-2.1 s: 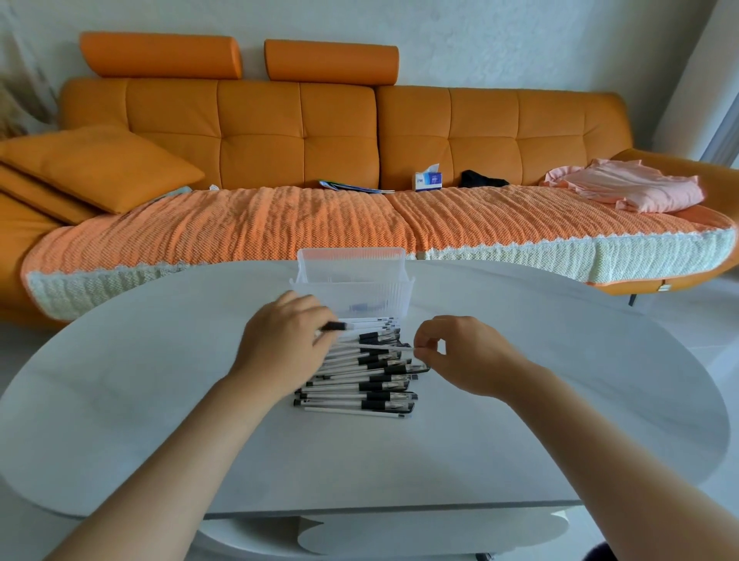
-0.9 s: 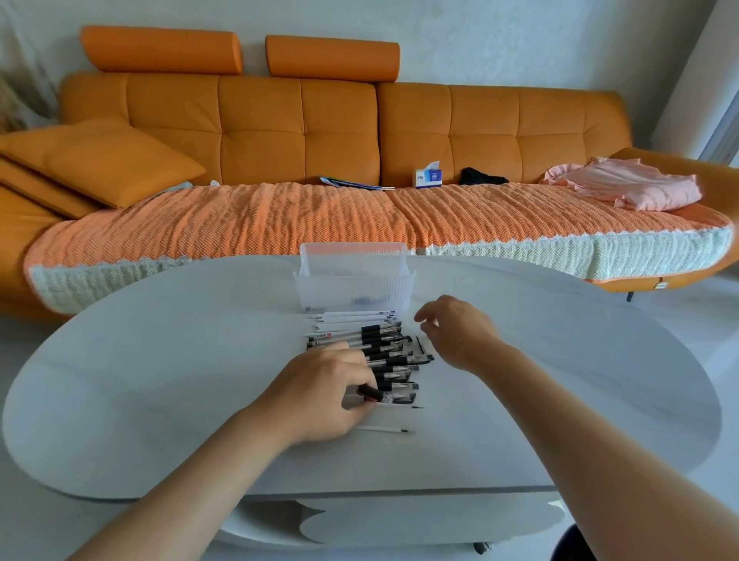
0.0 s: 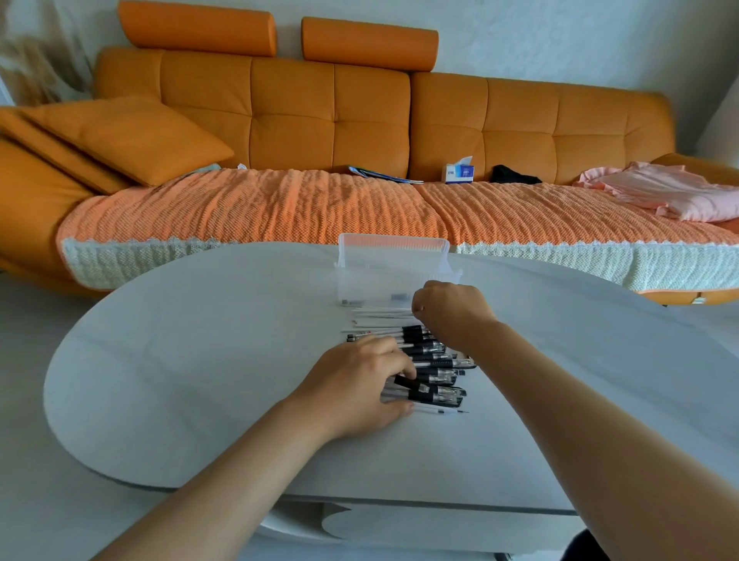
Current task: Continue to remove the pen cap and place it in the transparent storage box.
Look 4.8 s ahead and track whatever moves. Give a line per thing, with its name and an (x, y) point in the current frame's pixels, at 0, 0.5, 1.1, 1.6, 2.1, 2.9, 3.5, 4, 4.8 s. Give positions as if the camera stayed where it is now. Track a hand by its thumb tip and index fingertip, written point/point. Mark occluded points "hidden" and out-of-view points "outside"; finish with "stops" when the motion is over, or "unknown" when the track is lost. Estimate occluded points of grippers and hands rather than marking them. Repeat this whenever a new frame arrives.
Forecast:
gel pen with black grip: (400, 381) (388, 324) (392, 324) (378, 325) (374, 324) (383, 337) (412, 342) (433, 334) (430, 332)
white pen refill: (418, 411) (400, 409) stops
white pen refill: (387, 318) (411, 320) (431, 337) (424, 323) (416, 323) (417, 335) (436, 339) hidden hidden
left hand: (418, 401)/(417, 371) (389, 337)/(390, 307) (419, 324)/(411, 304) (385, 320)/(397, 314) (379, 319)/(394, 314) (398, 334)/(405, 325) (436, 341)/(438, 343) (450, 329)/(447, 333) (444, 330)/(446, 327)
right hand: (426, 307)/(420, 310) (437, 322)/(427, 322) (470, 334)/(449, 332) (473, 325)/(455, 324) (464, 326)/(448, 324) (451, 334)/(442, 335) (446, 341)/(441, 342) (482, 331)/(480, 339) (491, 326)/(484, 330)

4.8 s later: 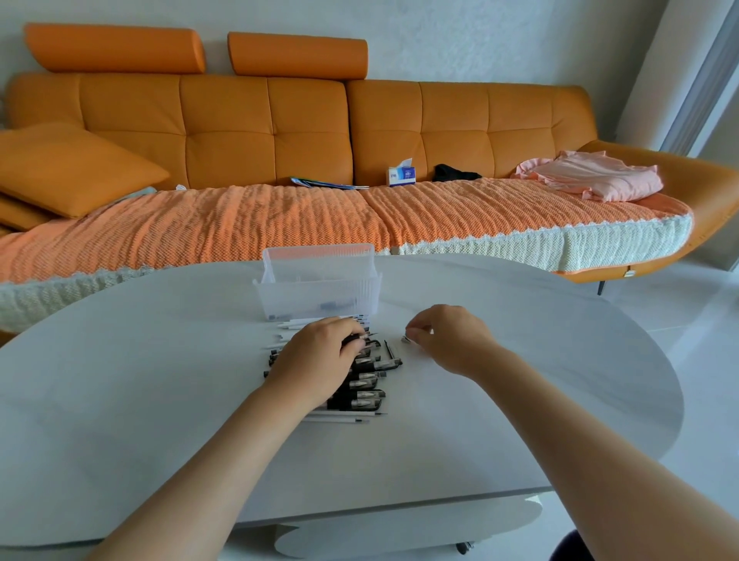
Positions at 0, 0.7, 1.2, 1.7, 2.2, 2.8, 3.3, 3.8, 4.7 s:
gel pen with black grip: (348, 339) (332, 338) (328, 337) (334, 341) (336, 341) (342, 341) (341, 337) (340, 328) (331, 320)
clear pen cap with black clip: (390, 349) (390, 349) (390, 349) (390, 349) (390, 349) (390, 349) (390, 349) (390, 349) (388, 316)
left hand: (359, 335)/(364, 331) (350, 334)/(351, 334) (345, 333)/(347, 334) (348, 340)/(350, 340) (351, 341)/(356, 347) (356, 342)/(363, 341) (352, 332)/(354, 339) (355, 333)/(357, 325) (337, 320)/(340, 315)
right hand: (410, 325)/(407, 330) (366, 336)/(367, 330) (362, 332)/(365, 328) (358, 338)/(361, 332) (360, 338)/(360, 335) (360, 329)/(370, 348) (364, 337)/(368, 339) (371, 325)/(375, 341) (388, 304)/(387, 314)

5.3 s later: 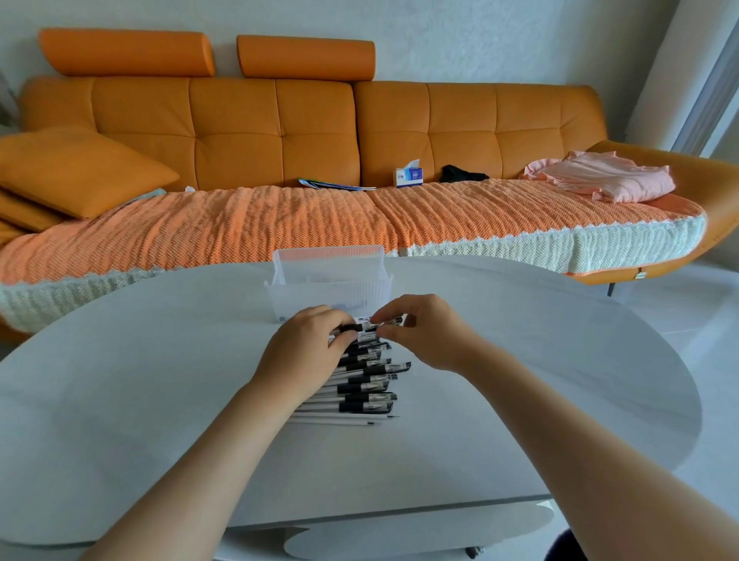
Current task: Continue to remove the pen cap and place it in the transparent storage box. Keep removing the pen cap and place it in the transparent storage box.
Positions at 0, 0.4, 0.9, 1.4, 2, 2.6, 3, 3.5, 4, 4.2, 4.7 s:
gel pen with black grip: (345, 329) (358, 334) (357, 346) (331, 318) (330, 280) hidden hidden hidden hidden hidden hidden
clear pen cap with black clip: (396, 320) (387, 332) (376, 347) hidden hidden hidden hidden hidden hidden hidden hidden
white pen refill: (345, 415) (345, 415) (345, 415) (345, 415) (345, 415) (345, 415) (345, 415) (345, 415) (383, 420) (375, 416) (379, 415)
left hand: (356, 330)/(357, 325) (354, 330)/(361, 333) (359, 344)/(362, 341) (318, 319)/(320, 302) (302, 317)/(295, 271) (317, 316)/(315, 278) (368, 368)/(370, 362) (374, 412)/(371, 402) (380, 414)/(379, 411) (378, 398)/(375, 395) (386, 417)/(379, 407)
right hand: (380, 325)/(374, 320) (374, 329)/(373, 335) (373, 342)/(380, 361) (367, 315)/(348, 311) (350, 269)/(333, 280) (362, 276)/(343, 279) (430, 340)/(418, 335) (428, 347)/(423, 352) (414, 402)/(410, 402) (409, 390)/(404, 384) (407, 416)/(407, 413)

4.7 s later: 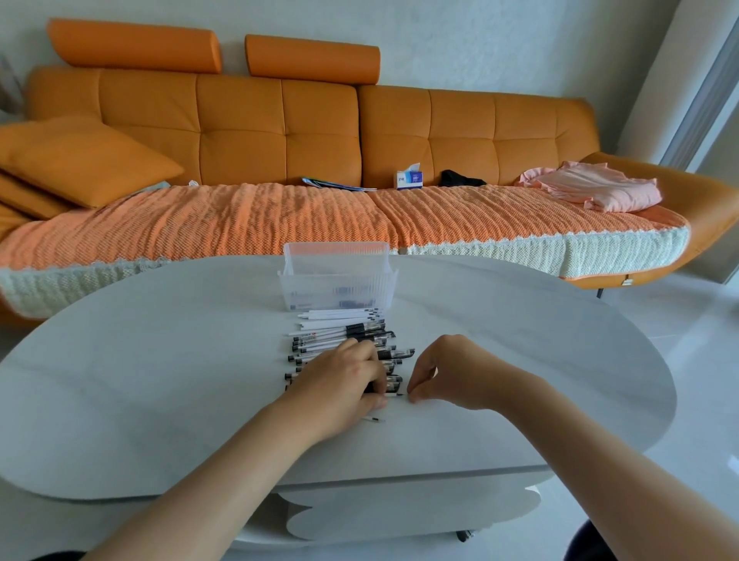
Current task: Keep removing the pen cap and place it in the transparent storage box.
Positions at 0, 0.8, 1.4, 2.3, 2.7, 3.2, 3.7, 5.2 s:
white pen refill: (367, 419) (367, 419) (367, 419) (367, 419) (361, 414) (370, 393) (350, 392) (350, 392)
white pen refill: (386, 394) (384, 363) (372, 364) (353, 369) (357, 406) (368, 385) (352, 386) hidden
gel pen with black grip: hidden hidden hidden hidden (368, 385) (352, 326) (361, 334) (369, 334)
left hand: (393, 396)/(386, 387) (382, 364)/(380, 364) (379, 365)/(377, 364) (359, 370)/(358, 373) (352, 405)/(366, 399) (358, 396)/(379, 374) (355, 341)/(357, 314) (377, 343)/(380, 331)
right hand: (412, 396)/(411, 393) (409, 365)/(405, 365) (391, 361)/(386, 367) (365, 375)/(371, 365) (379, 384)/(375, 381) (399, 331)/(392, 334) (391, 334)/(385, 336) (384, 332)/(391, 342)

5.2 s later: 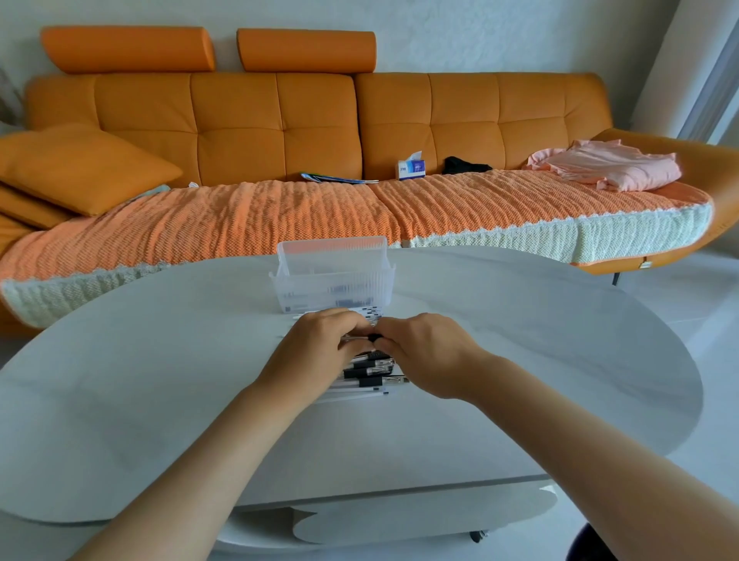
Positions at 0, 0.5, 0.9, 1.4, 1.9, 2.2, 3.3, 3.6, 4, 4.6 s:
gel pen with black grip: (364, 337) (360, 333) (362, 341) (364, 339) (366, 346) (360, 338) (328, 334) (335, 346) (339, 371) (336, 378)
clear pen cap with black clip: hidden (438, 339) (420, 344) hidden hidden hidden hidden hidden (426, 351) (426, 351)
white pen refill: hidden hidden hidden hidden hidden hidden (358, 343) (363, 352) (365, 387) (364, 392)
left hand: (372, 346)/(375, 333) (361, 331)/(367, 326) (372, 342)/(375, 333) (369, 342)/(373, 334) (364, 338)/(367, 346) (359, 334)/(360, 337) (340, 344)/(337, 335) (346, 347)/(348, 343) (356, 378)/(354, 370) (352, 395)/(349, 378)
right hand: (379, 333)/(387, 344) (433, 338)/(420, 340) (417, 344)/(416, 339) (391, 334)/(383, 337) (381, 347)/(387, 339) (377, 336)/(373, 335) (386, 337)/(384, 341) (386, 342)/(383, 340) (420, 324)/(420, 324) (382, 302)/(371, 301)

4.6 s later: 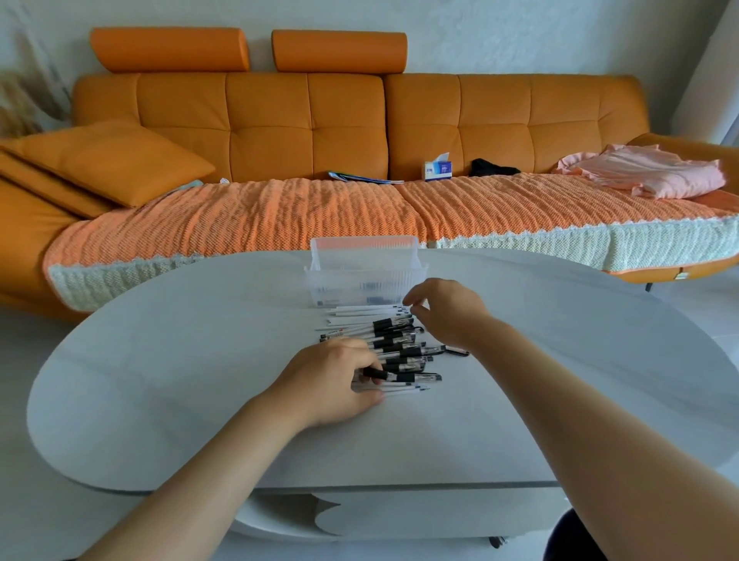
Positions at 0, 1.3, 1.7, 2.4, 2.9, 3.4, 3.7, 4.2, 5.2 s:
gel pen with black grip: (369, 372) (317, 310) (324, 311) (321, 314) (335, 324) (361, 331) (376, 331) (404, 335) (412, 340)
white pen refill: (372, 308) (364, 309) (374, 305) (368, 311) (371, 322) (386, 328) (403, 329) hidden hidden
left hand: (385, 389)/(381, 373) (329, 308)/(333, 303) (334, 304)/(343, 295) (334, 308)/(344, 305) (350, 321)/(359, 314) (384, 331)/(382, 320) (402, 330)/(400, 329) (418, 334)/(419, 336) (431, 332)/(433, 340)
right hand: (414, 300)/(402, 299) (393, 307)/(378, 304) (414, 306)/(396, 307) (404, 310)/(388, 310) (392, 325)/(384, 299) (400, 327)/(388, 324) (407, 330)/(407, 330) (429, 335)/(431, 344) (444, 340)/(442, 346)

